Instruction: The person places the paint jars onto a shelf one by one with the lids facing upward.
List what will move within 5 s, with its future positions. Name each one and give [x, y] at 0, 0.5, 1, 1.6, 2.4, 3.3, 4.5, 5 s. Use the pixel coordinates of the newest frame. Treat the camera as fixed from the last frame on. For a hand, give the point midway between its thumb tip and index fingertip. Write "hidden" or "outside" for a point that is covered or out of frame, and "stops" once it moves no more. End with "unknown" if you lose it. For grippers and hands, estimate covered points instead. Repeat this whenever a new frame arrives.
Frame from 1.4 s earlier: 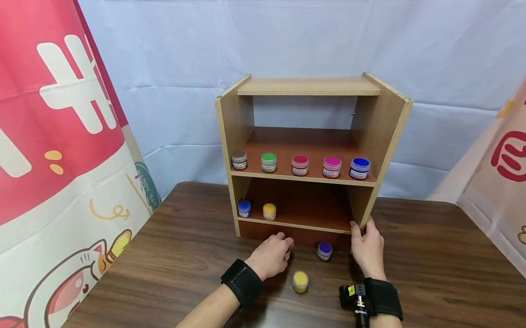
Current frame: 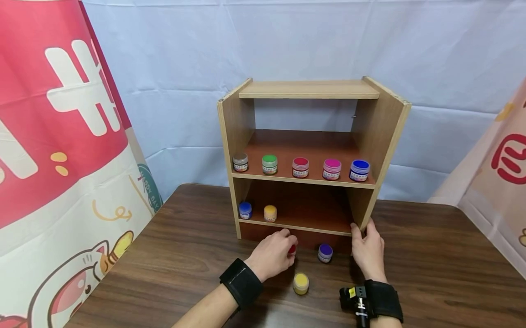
small red-lidded paint jar: [291, 251] [294, 235] [296, 227] [298, 220] hidden hidden hidden [298, 216]
left hand: [300, 250] [302, 237] [306, 227] [307, 222] [309, 221] [309, 220] [311, 217] [316, 241]

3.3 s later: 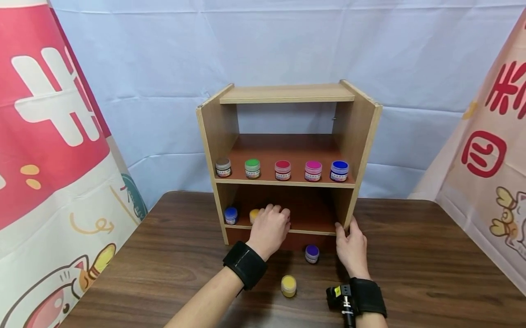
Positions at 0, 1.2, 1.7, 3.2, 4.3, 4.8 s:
left hand: [294, 222] [296, 219] [301, 242] [287, 292] [297, 291] [297, 291]

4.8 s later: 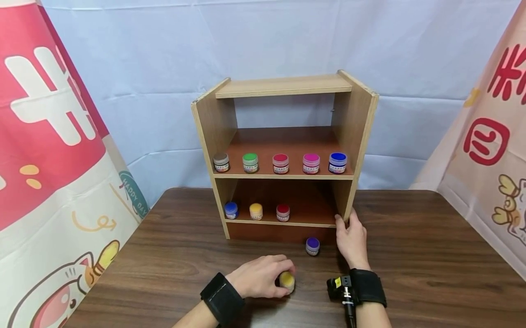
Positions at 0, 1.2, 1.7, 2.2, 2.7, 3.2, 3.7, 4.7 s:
small yellow-lidded paint jar: [287, 282] [299, 233] [305, 220] [306, 217] stops
left hand: [297, 284] [310, 234] [313, 220] [314, 217] [314, 217] [316, 221] stops

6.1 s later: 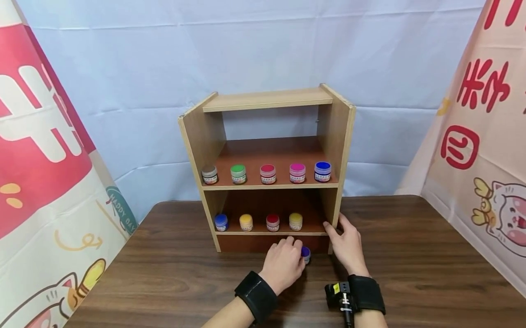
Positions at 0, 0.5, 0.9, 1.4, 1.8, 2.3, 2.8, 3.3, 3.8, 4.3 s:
small purple-lidded paint jar: [305, 255] [307, 254] [305, 257] [303, 266] [303, 272] [310, 258] [321, 229] [325, 222] stops
left hand: [307, 254] [313, 253] [313, 254] [310, 266] [310, 272] [320, 257] [329, 229] [332, 225] stops

